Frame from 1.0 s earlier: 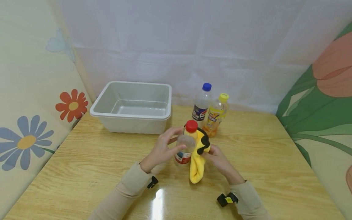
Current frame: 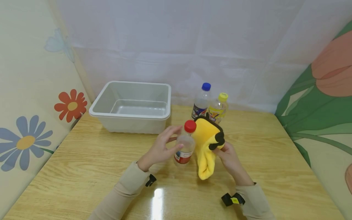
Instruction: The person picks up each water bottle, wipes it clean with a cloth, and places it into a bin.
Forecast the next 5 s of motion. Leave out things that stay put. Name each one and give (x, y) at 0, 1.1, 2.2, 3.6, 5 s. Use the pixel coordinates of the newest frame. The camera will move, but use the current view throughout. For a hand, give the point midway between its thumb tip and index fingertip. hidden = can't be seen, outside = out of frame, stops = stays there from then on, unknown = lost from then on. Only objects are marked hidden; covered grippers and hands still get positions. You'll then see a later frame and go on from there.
yellow cloth with black trim: (207, 145) (209, 138) (205, 136) (201, 142) (204, 149)
right hand: (213, 146) (215, 142) (210, 140) (204, 144) (206, 148)

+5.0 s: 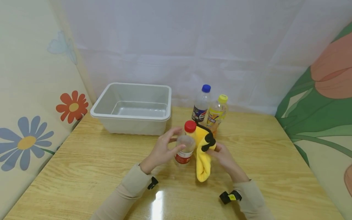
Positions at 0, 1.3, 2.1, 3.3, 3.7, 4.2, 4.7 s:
yellow cloth with black trim: (204, 150) (209, 146) (209, 134) (202, 135) (201, 135) (201, 138) (200, 142)
right hand: (206, 149) (215, 147) (215, 140) (205, 137) (204, 136) (204, 138) (204, 143)

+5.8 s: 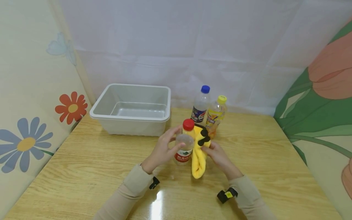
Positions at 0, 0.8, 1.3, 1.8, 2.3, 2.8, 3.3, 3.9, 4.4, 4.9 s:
yellow cloth with black trim: (200, 150) (208, 141) (208, 141) (208, 140) (209, 134) (203, 129) (202, 130) (201, 133) (201, 137) (201, 144)
right hand: (203, 147) (217, 141) (216, 142) (217, 142) (217, 138) (209, 132) (205, 129) (203, 131) (205, 136) (202, 140)

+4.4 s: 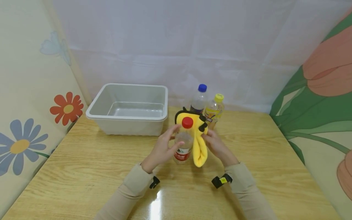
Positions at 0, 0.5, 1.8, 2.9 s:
clear water bottle with red cap: (184, 144) (184, 144) (179, 127) (152, 83)
yellow cloth with black trim: (199, 136) (199, 143) (205, 148) (210, 150)
left hand: (185, 134) (186, 133) (179, 116) (146, 68)
right hand: (202, 135) (200, 138) (211, 146) (216, 147)

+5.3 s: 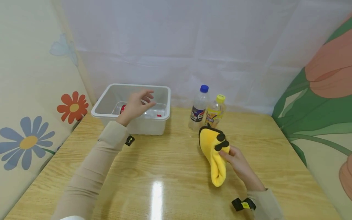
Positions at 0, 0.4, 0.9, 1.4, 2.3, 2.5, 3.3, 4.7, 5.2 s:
Pepsi bottle with blue cap: (199, 109) (199, 109) (199, 109) (199, 109) (199, 108) (199, 108) (195, 108) (192, 117) (190, 122)
left hand: (156, 97) (168, 100) (186, 100) (195, 96) (203, 97) (203, 98) (199, 97) (196, 106) (194, 111)

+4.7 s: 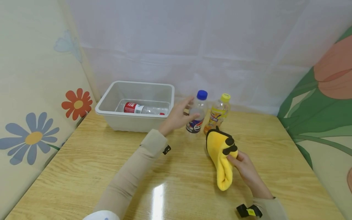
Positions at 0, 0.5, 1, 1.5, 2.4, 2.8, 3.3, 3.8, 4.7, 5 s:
Pepsi bottle with blue cap: (196, 117) (195, 122) (193, 130) (193, 137) (191, 140) stops
yellow cloth with black trim: (221, 156) (221, 156) (222, 155) (223, 152) (226, 139) (222, 135) (216, 133) (211, 134) (206, 141) (205, 144)
left hand: (200, 105) (199, 110) (196, 119) (195, 127) (193, 131) stops
right hand: (230, 154) (229, 154) (231, 153) (232, 152) (234, 144) (230, 142) (223, 140) (217, 140) (211, 144) (210, 145)

